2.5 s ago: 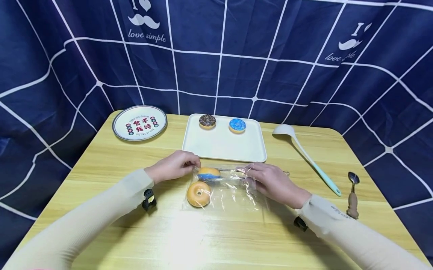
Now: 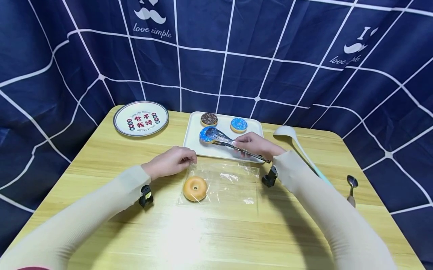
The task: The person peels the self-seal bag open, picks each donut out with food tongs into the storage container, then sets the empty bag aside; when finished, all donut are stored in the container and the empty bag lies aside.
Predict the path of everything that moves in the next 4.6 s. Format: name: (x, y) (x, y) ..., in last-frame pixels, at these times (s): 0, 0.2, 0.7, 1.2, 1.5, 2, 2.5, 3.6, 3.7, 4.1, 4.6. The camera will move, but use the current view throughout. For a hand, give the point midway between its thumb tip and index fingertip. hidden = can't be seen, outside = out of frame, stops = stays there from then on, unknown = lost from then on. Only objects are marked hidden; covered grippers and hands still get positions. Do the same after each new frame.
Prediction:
metal food tongs: (233, 146) (233, 147) (232, 145) (232, 140) (232, 139) (233, 139) (234, 139) (233, 141) (234, 140) (246, 133) (277, 147)
right hand: (240, 148) (238, 148) (237, 148) (238, 142) (238, 142) (240, 140) (240, 141) (240, 139) (240, 139) (255, 135) (287, 149)

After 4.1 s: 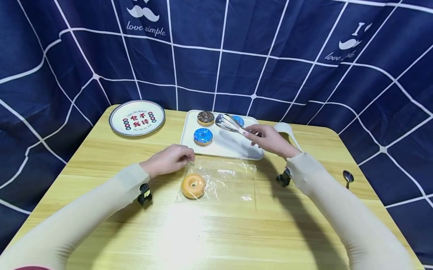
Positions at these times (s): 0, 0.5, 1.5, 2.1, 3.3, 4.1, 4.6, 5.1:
metal food tongs: (242, 131) (273, 144) (271, 174) (248, 175) (231, 175) (232, 170) (245, 173) (257, 173)
chocolate sprinkled donut: (194, 186) (194, 186) (194, 186) (194, 186) (190, 183) (190, 180) (203, 179) (215, 174)
clear self-seal plastic bag: (219, 182) (216, 179) (217, 178) (219, 178) (216, 179) (214, 174) (216, 175) (212, 175)
right hand: (251, 133) (283, 147) (281, 175) (255, 176) (240, 175) (240, 175) (254, 176) (266, 175)

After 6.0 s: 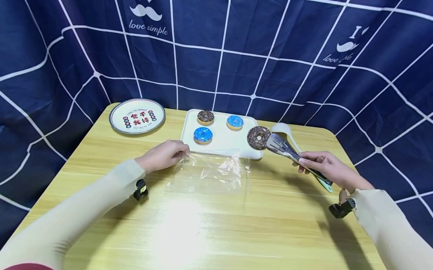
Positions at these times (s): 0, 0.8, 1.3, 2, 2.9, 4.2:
metal food tongs: (298, 158) (266, 155) (272, 155) (274, 150) (289, 157) (289, 158)
chocolate sprinkled donut: (259, 138) (233, 139) stops
clear self-seal plastic bag: (210, 173) (210, 178) (209, 179) (210, 179) (217, 182) (218, 185)
left hand: (190, 157) (191, 158) (192, 158) (193, 159) (203, 159) (201, 173)
right hand: (305, 162) (273, 157) (278, 158) (280, 154) (300, 164) (300, 167)

